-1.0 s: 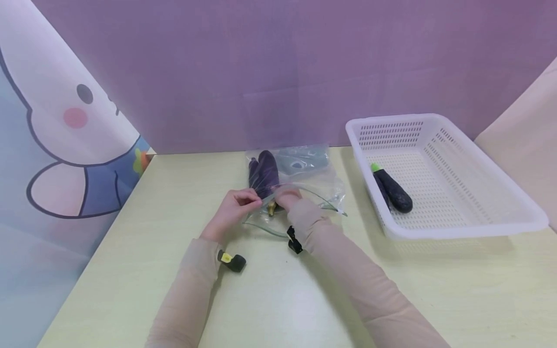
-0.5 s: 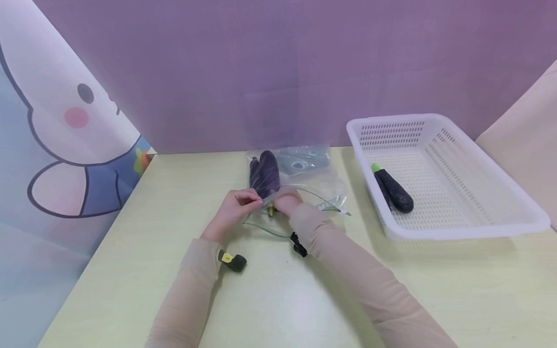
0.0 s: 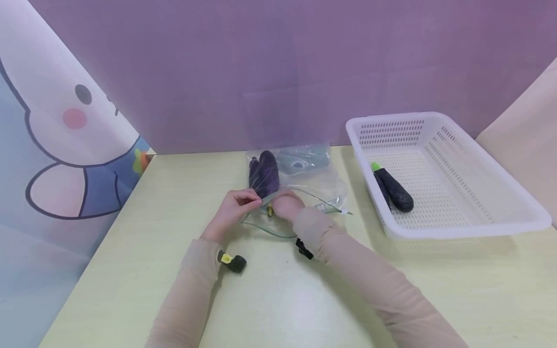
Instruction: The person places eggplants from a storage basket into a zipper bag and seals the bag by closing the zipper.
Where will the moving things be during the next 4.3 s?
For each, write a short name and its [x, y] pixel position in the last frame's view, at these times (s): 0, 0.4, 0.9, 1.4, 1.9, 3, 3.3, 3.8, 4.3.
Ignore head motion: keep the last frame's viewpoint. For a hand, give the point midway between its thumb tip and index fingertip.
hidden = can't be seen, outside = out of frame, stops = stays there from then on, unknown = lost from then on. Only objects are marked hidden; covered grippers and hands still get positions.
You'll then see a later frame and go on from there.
right hand: [272, 203] [272, 203] [272, 210] [274, 205] [279, 207] [282, 213] [282, 215] [284, 212] [286, 208]

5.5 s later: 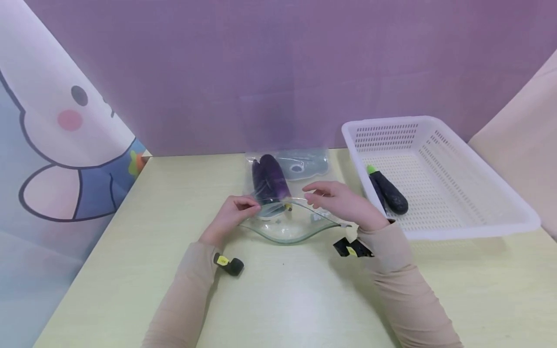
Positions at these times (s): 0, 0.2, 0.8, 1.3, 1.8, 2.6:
right hand: [303, 194] [308, 190] [313, 191] [326, 187] [344, 177] [372, 161]

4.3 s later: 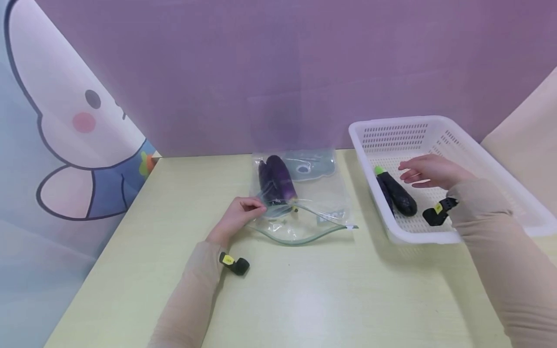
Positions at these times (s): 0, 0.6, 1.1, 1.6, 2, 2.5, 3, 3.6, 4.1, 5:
right hand: [396, 167] [401, 178] [394, 182] [392, 185] [391, 185] [389, 190] [388, 191] [390, 192] [391, 191] [395, 183]

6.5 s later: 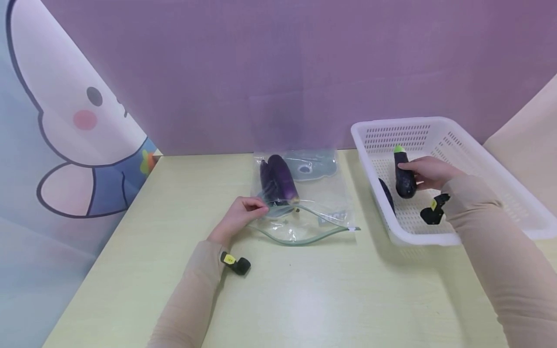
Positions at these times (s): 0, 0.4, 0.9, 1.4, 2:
dark eggplant with bright green stem: [404, 174] [402, 171] [404, 164] [405, 161] [403, 158]
right hand: [395, 170] [393, 163] [400, 154] [400, 153] [399, 148]

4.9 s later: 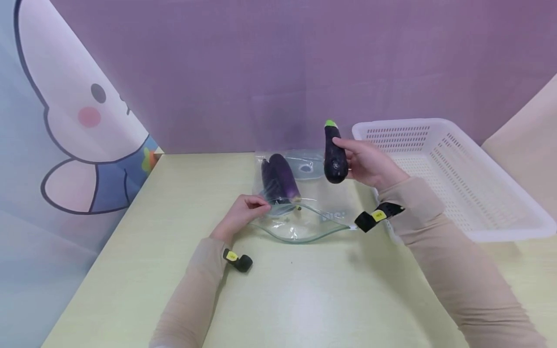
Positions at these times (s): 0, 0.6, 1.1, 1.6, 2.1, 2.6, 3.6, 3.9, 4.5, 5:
dark eggplant with bright green stem: [334, 154] [311, 167] [306, 181] [314, 194] [313, 197] [307, 209] [295, 233] [295, 239] [291, 239] [287, 233]
right hand: [329, 143] [306, 157] [302, 172] [310, 184] [309, 189] [301, 200] [286, 224] [285, 232] [282, 231] [281, 226]

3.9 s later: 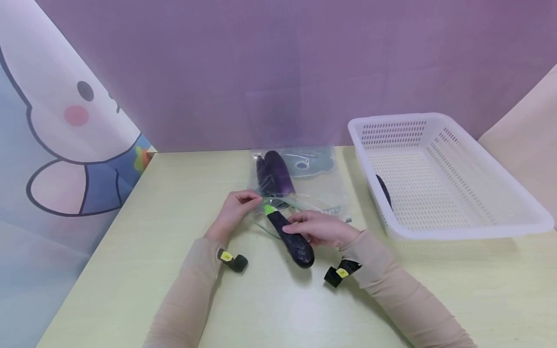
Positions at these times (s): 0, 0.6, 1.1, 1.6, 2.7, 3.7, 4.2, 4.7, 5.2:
dark eggplant with bright green stem: [291, 238] [287, 238] [283, 232] [285, 220] [306, 202] [298, 200] [296, 191] [297, 185] [296, 182]
left hand: [260, 200] [260, 201] [261, 202] [261, 203] [263, 204] [266, 206] stops
right hand: [281, 231] [278, 230] [277, 225] [284, 211] [304, 194] [295, 192] [294, 184] [297, 174] [298, 169]

